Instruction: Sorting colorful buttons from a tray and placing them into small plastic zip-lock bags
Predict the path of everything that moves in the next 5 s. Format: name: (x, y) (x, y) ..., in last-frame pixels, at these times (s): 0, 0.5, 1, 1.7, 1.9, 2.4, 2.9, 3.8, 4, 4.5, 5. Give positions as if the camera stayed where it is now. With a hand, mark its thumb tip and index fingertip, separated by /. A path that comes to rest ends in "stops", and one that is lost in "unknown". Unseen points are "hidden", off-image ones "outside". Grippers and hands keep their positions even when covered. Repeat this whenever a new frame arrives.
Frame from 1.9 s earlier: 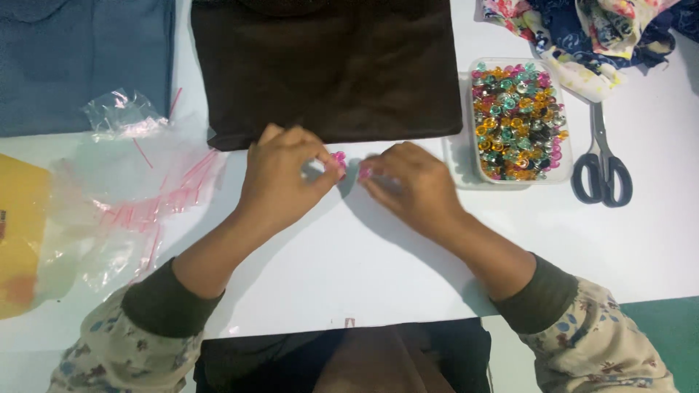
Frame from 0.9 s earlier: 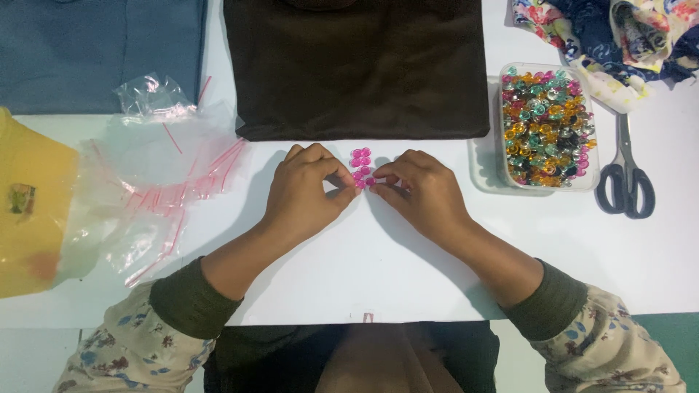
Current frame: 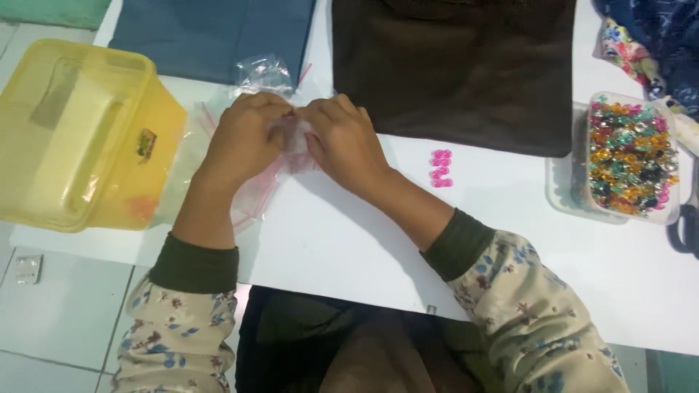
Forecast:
small clear zip-lock bag: (295, 133) (296, 134) (315, 110) (409, 151) (405, 159) (408, 165) (417, 180) (417, 162) (419, 163) stops
pink button: (448, 182) (448, 182) (448, 182) (448, 182) (448, 182) (448, 182) (448, 182) (448, 182) (450, 183) (451, 177) (434, 156)
left hand: (276, 132)/(292, 115) (289, 116)/(291, 111) (315, 98)/(308, 93) (406, 145)/(401, 142) (409, 152)/(400, 150) (435, 194)/(429, 128) (429, 189)/(445, 155) (436, 186)/(437, 144) (436, 185)/(437, 144) (435, 185)/(436, 145) (438, 187)/(434, 151)
right hand: (311, 135)/(303, 120) (307, 117)/(303, 112) (328, 96)/(323, 93) (434, 133)/(436, 123) (415, 150)/(418, 142) (421, 162)/(419, 158) (428, 173)/(417, 174) (467, 158)/(466, 149) (459, 184)/(460, 177) (458, 181)/(458, 171) (438, 163)/(438, 149)

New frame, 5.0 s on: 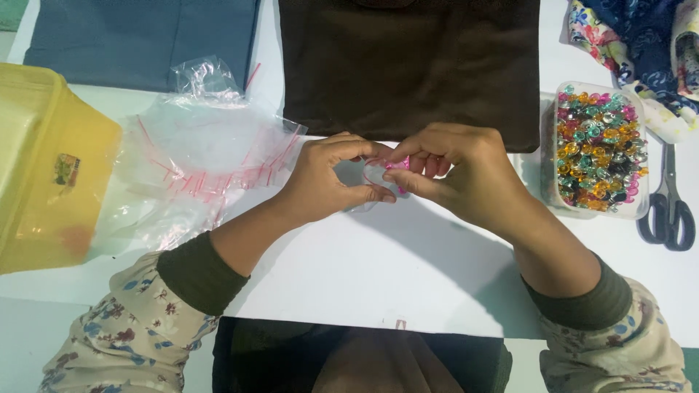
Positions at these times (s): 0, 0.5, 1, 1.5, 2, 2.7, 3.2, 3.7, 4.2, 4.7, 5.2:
pink button: (403, 190) (403, 190) (404, 189) (410, 164) hidden hidden hidden hidden hidden hidden hidden
pink button: (402, 180) (402, 180) (402, 180) (402, 180) (402, 180) (403, 177) (385, 153) hidden hidden hidden hidden
pink button: (402, 167) (402, 167) (402, 167) (402, 167) (402, 167) (402, 167) (402, 167) (402, 167) (406, 164) (396, 146) hidden
right hand: (391, 176)/(390, 161) (419, 166)/(416, 157) (414, 192)/(412, 190) (413, 177)/(415, 160) (412, 153)/(412, 143) (404, 184)/(410, 177) (387, 161)/(389, 144) (409, 158)/(407, 149) (407, 171)/(410, 160) (399, 159)/(402, 141) (409, 147)/(406, 136)

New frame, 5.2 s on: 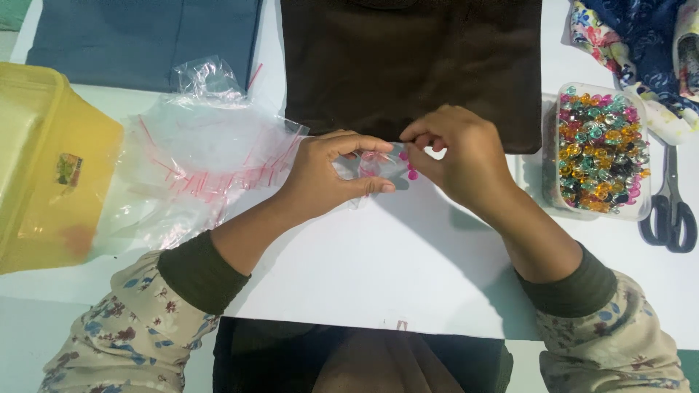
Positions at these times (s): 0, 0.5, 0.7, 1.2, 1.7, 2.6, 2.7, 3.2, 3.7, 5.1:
pink button: (404, 155) (406, 158) (401, 144) (392, 143) hidden hidden hidden hidden hidden hidden
pink button: (412, 166) (412, 166) (412, 166) (412, 166) (412, 166) (412, 166) (412, 166) (412, 164) (395, 146) hidden
pink button: (413, 175) (413, 175) (413, 175) (413, 175) (413, 175) (413, 175) (413, 175) hidden hidden (410, 142)
right hand: (411, 146)/(408, 134) (400, 164)/(398, 156) (398, 146)/(400, 140) (396, 144)/(396, 130) (421, 161)/(412, 152) (395, 156)/(395, 140) (410, 147)/(406, 132) (412, 170)/(410, 163) (394, 153)/(394, 140) (407, 149)/(406, 134)

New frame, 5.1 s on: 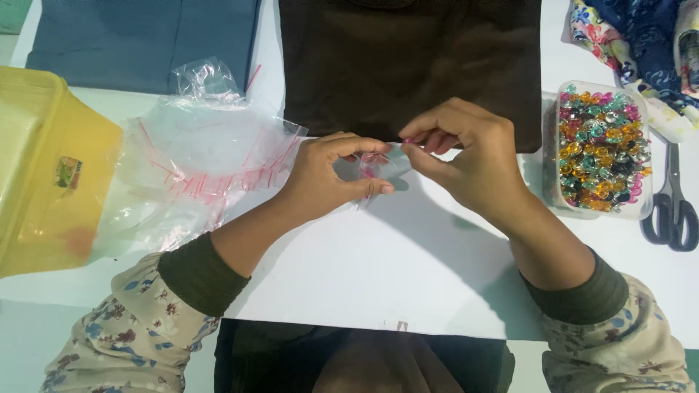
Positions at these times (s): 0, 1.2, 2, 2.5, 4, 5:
small clear zip-lock bag: (372, 169) (379, 152) (376, 178) (366, 160) (37, 232) hidden
left hand: (393, 190)/(387, 150) (384, 167)/(390, 145) (376, 149)/(384, 160) (351, 122)/(362, 140) outside outside
right hand: (405, 148)/(404, 133) (397, 147)/(403, 139) (387, 144)/(386, 144) (355, 167)/(350, 144) (70, 243)/(31, 209) outside

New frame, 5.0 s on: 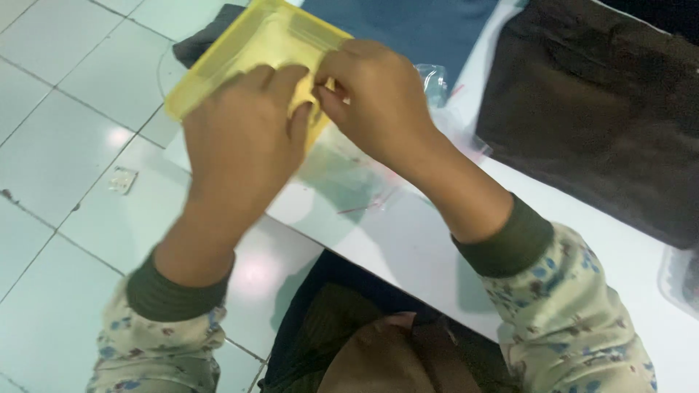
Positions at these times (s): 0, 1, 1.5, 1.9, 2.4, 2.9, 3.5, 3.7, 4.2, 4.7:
left hand: (303, 111)/(293, 90) outside outside outside outside outside outside outside outside outside
right hand: (329, 90)/(327, 92) outside outside outside outside outside outside outside outside outside

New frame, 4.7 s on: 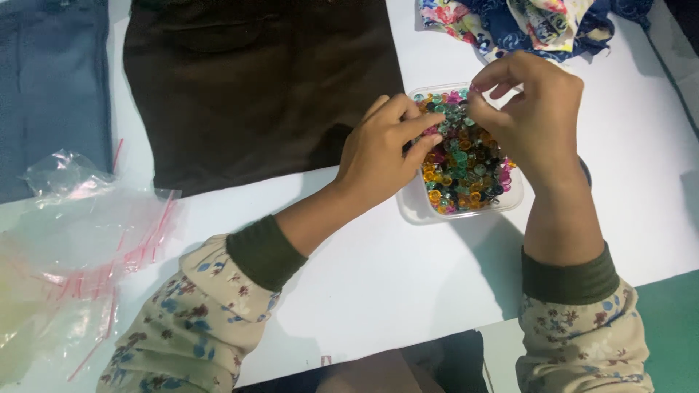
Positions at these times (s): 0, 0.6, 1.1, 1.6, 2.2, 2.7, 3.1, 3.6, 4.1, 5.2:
pink button: (433, 130) (285, 215) (281, 210) (278, 203) stops
pink button: (474, 90) (297, 212) (290, 205) stops
left hand: (435, 137)/(442, 120) (287, 220)/(285, 208) (279, 217)/(275, 197) (268, 210)/(265, 188) (414, 165)/(420, 149) (436, 133)/(453, 134) (442, 131)/(457, 110) (436, 133)/(451, 117) (437, 133)/(456, 114) (438, 146)/(454, 136)
right hand: (473, 93)/(475, 82) (296, 216)/(292, 213) (287, 209)/(279, 204) (292, 202)/(284, 198) (487, 101)/(477, 89) (477, 114)/(467, 105) (483, 103)/(471, 103) (459, 104)/(454, 96) (462, 99)/(464, 93) (473, 100)/(469, 98)

